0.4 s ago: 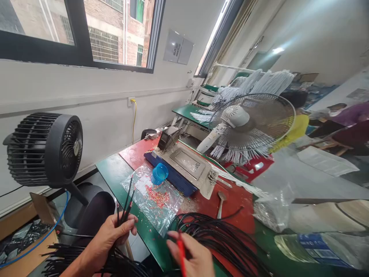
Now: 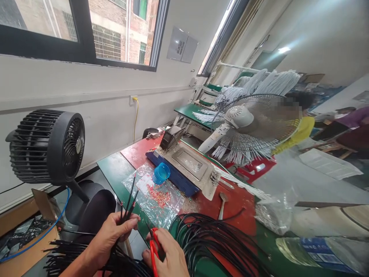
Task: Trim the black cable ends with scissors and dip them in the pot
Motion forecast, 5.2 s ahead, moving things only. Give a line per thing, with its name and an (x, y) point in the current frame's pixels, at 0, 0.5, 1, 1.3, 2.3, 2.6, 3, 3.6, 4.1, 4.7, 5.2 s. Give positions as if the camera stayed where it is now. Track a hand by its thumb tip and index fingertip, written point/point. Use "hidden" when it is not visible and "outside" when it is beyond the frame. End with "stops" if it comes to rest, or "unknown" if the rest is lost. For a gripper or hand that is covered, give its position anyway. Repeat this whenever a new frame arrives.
red-handled scissors: (153, 246) (149, 249) (151, 250) (163, 237) (156, 232) (158, 232) (155, 235) stops
small bunch of black cables: (124, 218) (128, 220) (130, 221) (132, 221) (133, 225) (133, 225) (132, 223) (135, 226) (133, 224) stops
left hand: (137, 218)/(139, 221) (142, 223)/(138, 230) (144, 225)/(141, 232) (143, 227)/(144, 226) (145, 227)/(143, 237) (145, 227)/(144, 237) (144, 224)/(143, 234) (145, 233)/(147, 240) (144, 230)/(144, 235) (143, 229)/(144, 233) (143, 226)/(144, 226)
right hand: (147, 253)/(147, 245) (142, 248)/(151, 258) (145, 247)/(154, 262) (152, 229)/(152, 245) (149, 223)/(144, 241) (151, 223)/(145, 240) (148, 225)/(143, 240) (149, 225)/(145, 244) (150, 225)/(144, 241) (151, 223)/(144, 241) (146, 226)/(145, 242)

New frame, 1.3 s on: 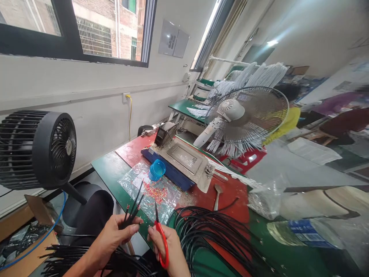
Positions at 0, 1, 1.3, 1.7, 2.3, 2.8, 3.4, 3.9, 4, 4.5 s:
red-handled scissors: (160, 233) (153, 229) (154, 229) (152, 232) stops
left hand: (139, 225)/(141, 224) (141, 225)/(140, 235) (141, 225)/(141, 235) (140, 222)/(140, 232) (141, 232)/(144, 238) (141, 228)/(141, 233) (140, 227)/(141, 231) (139, 224)/(141, 224) (139, 225)/(141, 225) (140, 225)/(141, 228)
right hand: (149, 226)/(150, 242) (145, 220)/(141, 239) stops

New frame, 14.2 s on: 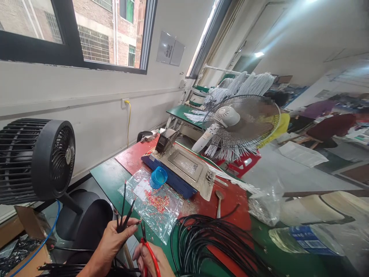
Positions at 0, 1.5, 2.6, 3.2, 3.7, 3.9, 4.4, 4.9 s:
red-handled scissors: (146, 249) outside (162, 235) (151, 253) (154, 250) (158, 248) (159, 233) (160, 235)
small bunch of black cables: (121, 226) (127, 220) (133, 234) (128, 227) (130, 225) (131, 224) (132, 232) (134, 232)
single black cable: (140, 250) (237, 251) hidden hidden hidden hidden hidden hidden
left hand: (137, 225)/(138, 223) (139, 217)/(139, 225) (145, 231)/(141, 248) (143, 225)/(142, 229) (147, 223)/(144, 228) (146, 223)/(145, 228) (146, 233)/(145, 235) (147, 232)/(145, 243)
right hand: (143, 247)/(132, 262) (273, 258)/(268, 266) (148, 236)/(145, 237) (142, 250)/(147, 259) (147, 245)/(158, 264) (150, 239)/(157, 262) (149, 223)/(145, 243) (153, 224)/(149, 250)

